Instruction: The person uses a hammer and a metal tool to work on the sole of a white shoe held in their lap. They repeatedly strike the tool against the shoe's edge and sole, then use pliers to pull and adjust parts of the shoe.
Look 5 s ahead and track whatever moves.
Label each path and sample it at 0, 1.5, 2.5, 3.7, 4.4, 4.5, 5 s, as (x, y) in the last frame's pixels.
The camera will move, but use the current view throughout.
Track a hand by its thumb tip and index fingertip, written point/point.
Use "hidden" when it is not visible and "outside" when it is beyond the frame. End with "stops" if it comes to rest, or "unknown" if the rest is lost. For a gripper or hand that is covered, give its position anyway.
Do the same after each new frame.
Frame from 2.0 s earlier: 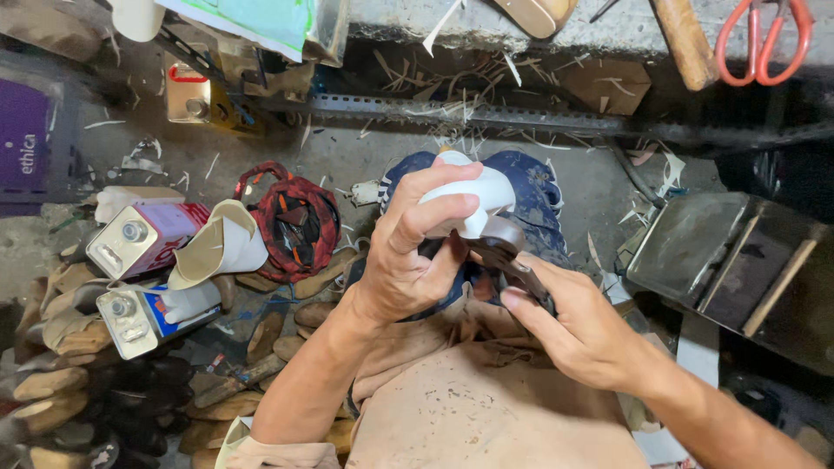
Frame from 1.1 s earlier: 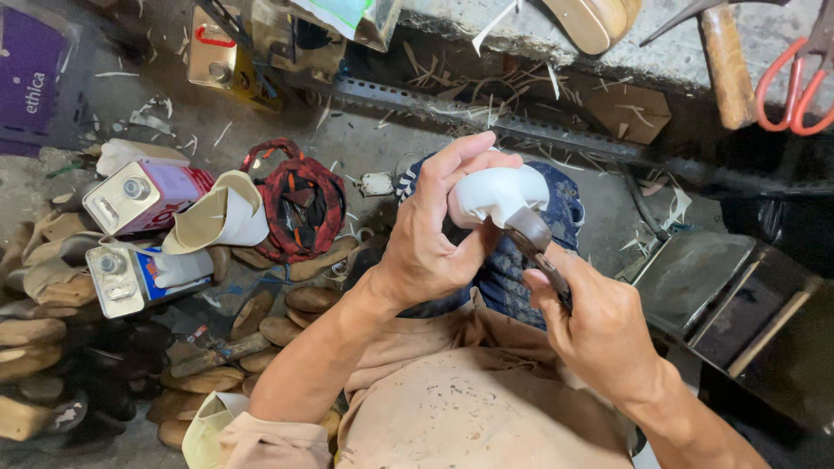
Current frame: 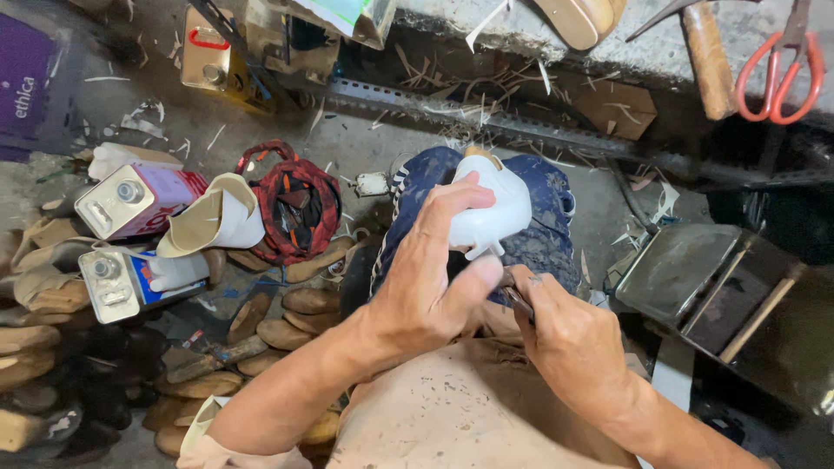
white shoe on wooden last: (490, 208) (507, 198) (492, 204) (493, 233) (501, 238) (502, 241) (492, 242)
metal pliers with black handles: (516, 294) (527, 277) (503, 275) (495, 305) stops
hammer with wooden handle: (704, 42) (704, 42) (704, 42) (540, 144) (537, 225) (538, 242) (509, 251)
left hand: (487, 265)/(488, 202) (488, 240)/(492, 195) (471, 235)/(476, 190) (480, 235)/(462, 184) (485, 231)/(458, 180) (488, 231)/(457, 183) (481, 233)/(448, 180)
right hand: (527, 300)/(515, 274) (553, 289)/(528, 267) (494, 281)/(498, 293) (542, 194)/(550, 214) (543, 262)/(537, 253) (548, 274)/(548, 253) (523, 276)/(521, 255)

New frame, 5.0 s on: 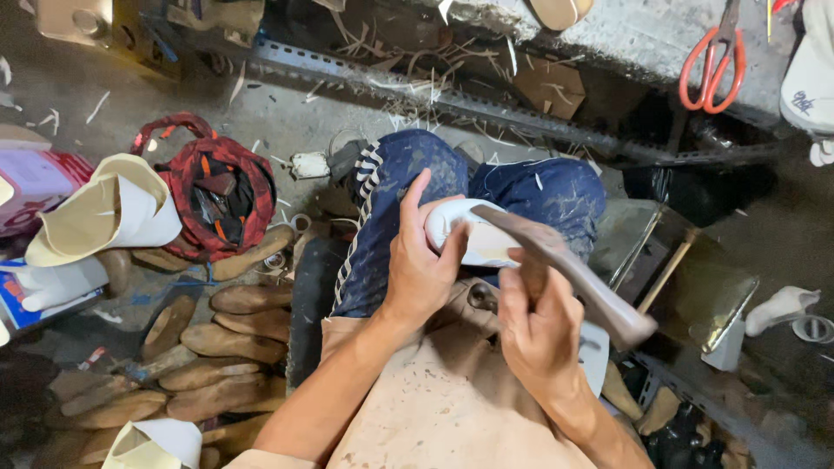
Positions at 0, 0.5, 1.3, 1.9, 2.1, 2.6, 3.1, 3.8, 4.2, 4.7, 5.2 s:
white shoe on wooden last: (477, 237) (476, 236) (472, 230) (482, 229) (468, 231) (505, 238) (559, 204) (537, 179) (533, 171) (535, 163) (527, 163)
metal pliers with black handles: (489, 302) (489, 302) (489, 302) (489, 302) (489, 302) (489, 302) (532, 331) (535, 317) (590, 266) (641, 234) (771, 269)
hammer with wooden handle: (541, 263) (547, 263) (559, 228) (582, 255) (539, 231) outside (701, 35) stops
left hand: (465, 228)/(427, 170) (464, 227)/(428, 170) (463, 233)/(447, 184) (459, 215)/(445, 182) (453, 229)/(446, 191) (492, 290)/(503, 224) (558, 216)/(566, 173) (526, 152)/(532, 118) (524, 153)/(535, 111) (527, 154)/(534, 114) (506, 134)/(513, 99)
right hand: (513, 273)/(510, 251) (514, 267)/(510, 252) (539, 256)/(547, 290) (544, 251)/(532, 283) (508, 230)/(499, 224) (654, 10)/outside (517, 329)/(516, 310) (505, 353)/(458, 308) (530, 259)/(495, 247) (563, 229)/(519, 230) (638, 282)/(562, 252)

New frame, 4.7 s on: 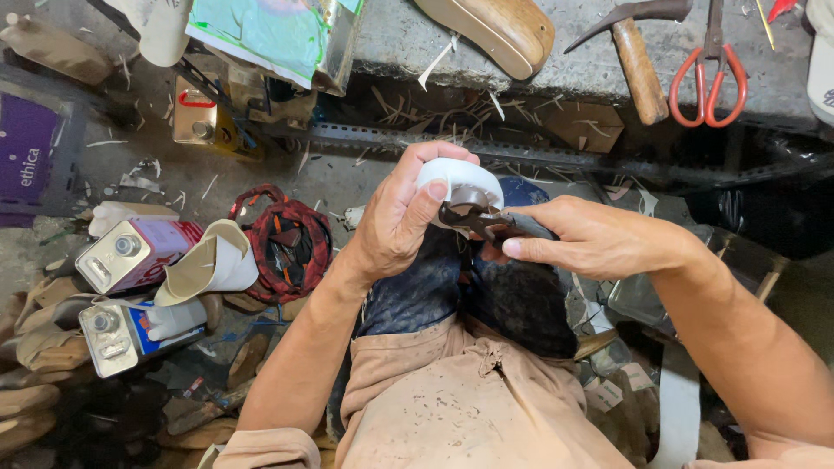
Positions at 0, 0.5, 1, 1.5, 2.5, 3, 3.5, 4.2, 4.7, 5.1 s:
white shoe on wooden last: (460, 186) (450, 187) (463, 194) (460, 193) (460, 194) (476, 204) (476, 209) (451, 193) (450, 183) (457, 190)
metal pliers with black handles: (495, 227) (582, 246) (491, 250) (509, 231) (518, 227) (543, 246) (551, 254) (511, 225) (496, 216) (505, 240)
left hand: (441, 179)/(460, 149) (414, 166)/(440, 140) (437, 190)/(459, 156) (440, 193)/(462, 161) (440, 198)/(463, 163) (470, 216)/(487, 179) (469, 220)/(486, 186) (440, 191)/(455, 162) (431, 180)/(451, 156) (441, 189)/(458, 162)
right hand: (505, 241)/(479, 247) (576, 284)/(526, 266) (497, 286)/(482, 285) (519, 256)/(529, 273) (539, 251)/(532, 227) (573, 277)/(544, 237) (610, 272)/(560, 246) (530, 255)/(516, 225) (512, 239)/(491, 213) (527, 237)/(510, 231)

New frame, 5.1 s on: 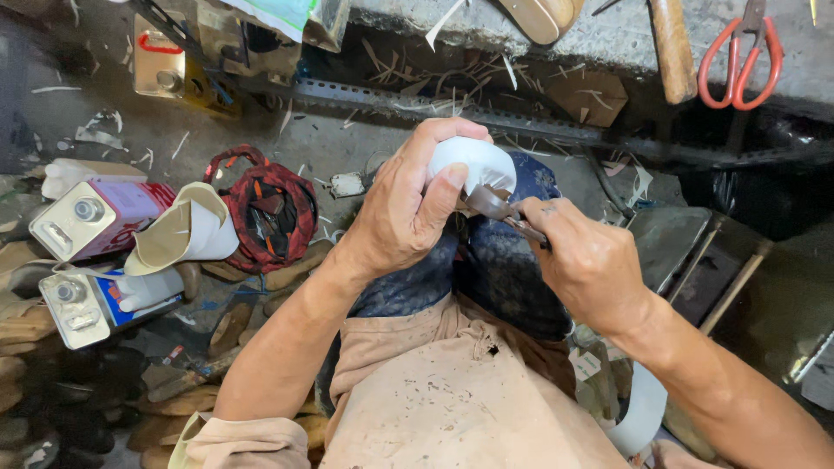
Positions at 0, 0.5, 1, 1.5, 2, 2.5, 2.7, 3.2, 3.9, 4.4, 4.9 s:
white shoe on wooden last: (474, 169) (477, 195) (468, 208) (481, 241) (457, 238) (459, 245) (460, 246) (459, 249) (460, 255) (462, 252) (453, 254)
metal pliers with black handles: (511, 218) (510, 237) (482, 263) (527, 340) stops
hammer with wooden handle: (670, 38) (670, 38) (670, 38) outside (562, 74) (451, 113) (457, 100) (522, 125) (532, 158) (471, 272) (428, 288)
left hand: (459, 170)/(475, 135) (469, 209)/(486, 162) (467, 231)/(488, 194) (489, 233)/(486, 174) (463, 240)/(457, 183) (466, 248)/(459, 186) (468, 246)/(459, 189) (465, 249)/(457, 189) (463, 250)/(453, 187) (439, 247)/(413, 201) (442, 246)/(411, 201)
right hand: (539, 219)/(523, 212) (525, 262)/(516, 233) (474, 269)/(471, 287) (668, 71)/(689, 37) (612, 144)/(609, 181) (531, 208)/(526, 189) (543, 181)/(546, 194) (569, 184)/(576, 200) (537, 210)/(559, 220) (542, 268)/(527, 256) (490, 288)/(493, 269)

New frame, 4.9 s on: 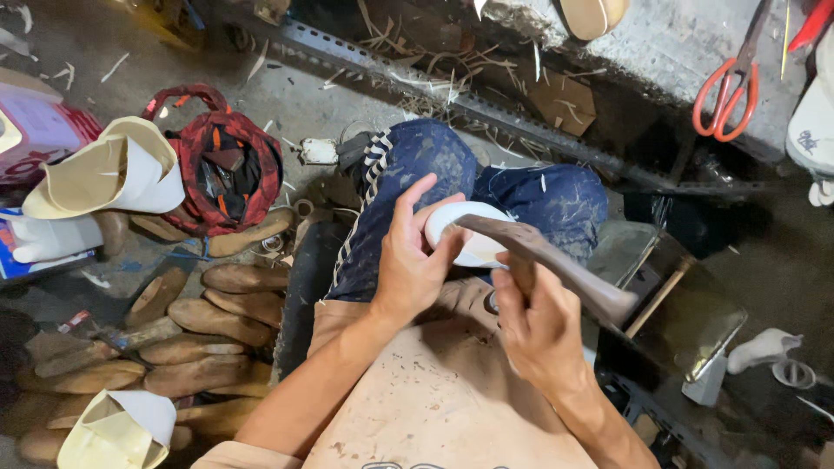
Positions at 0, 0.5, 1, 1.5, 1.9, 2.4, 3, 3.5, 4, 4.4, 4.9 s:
white shoe on wooden last: (474, 238) (471, 233) (465, 235) (470, 231) (474, 227) (477, 228) (477, 228) (491, 252) (507, 246) stops
hammer with wooden handle: (528, 261) (506, 270) (509, 284) (531, 270) (544, 268) (550, 283) (555, 366) (713, 301) outside outside outside
left hand: (468, 228)/(434, 179) (463, 230)/(436, 174) (464, 228)/(431, 174) (465, 235)/(431, 163) (467, 229)/(429, 160) (462, 207)/(419, 155) (458, 210)/(415, 156) (556, 282)/(567, 205) (570, 272)/(572, 237) (559, 270)/(567, 243) (563, 266)/(569, 239)
right hand: (505, 276)/(506, 259) (490, 265)/(493, 251) (493, 264)/(485, 264) (501, 267)/(509, 230) (509, 242)/(498, 234) (533, 238)/(512, 218) (519, 242)/(509, 292) (621, 262)/(621, 248) (676, 310)/(657, 292) (621, 278)/(621, 267) (614, 294)/(631, 259)

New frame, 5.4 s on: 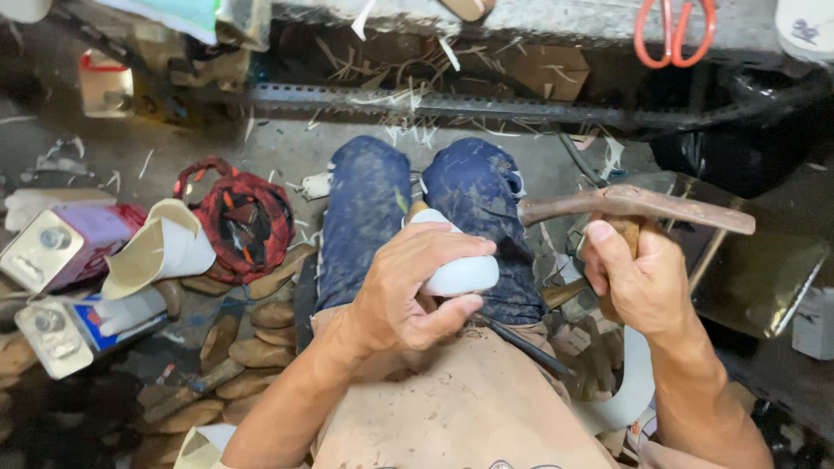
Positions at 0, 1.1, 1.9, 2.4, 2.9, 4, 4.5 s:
white shoe on wooden last: (450, 255) (402, 274) (415, 213) (423, 207) (413, 208) (399, 212) (403, 211)
metal pliers with black handles: (521, 344) (521, 344) (521, 344) (521, 344) (521, 344) (534, 295) (532, 285)
hammer with wooden handle: (623, 221) (562, 314) (606, 250) (571, 206) hidden (593, 12) (593, 12)
left hand: (475, 297)/(484, 252) (426, 311)/(428, 274) (443, 271)/(414, 214) (436, 239)/(415, 206) (413, 243)/(404, 208) (349, 195)/(396, 181) (351, 193)/(397, 172)
right hand: (595, 225)/(593, 265) (538, 314)/(534, 316) (587, 245)/(575, 265) (551, 198)/(548, 229) unknown

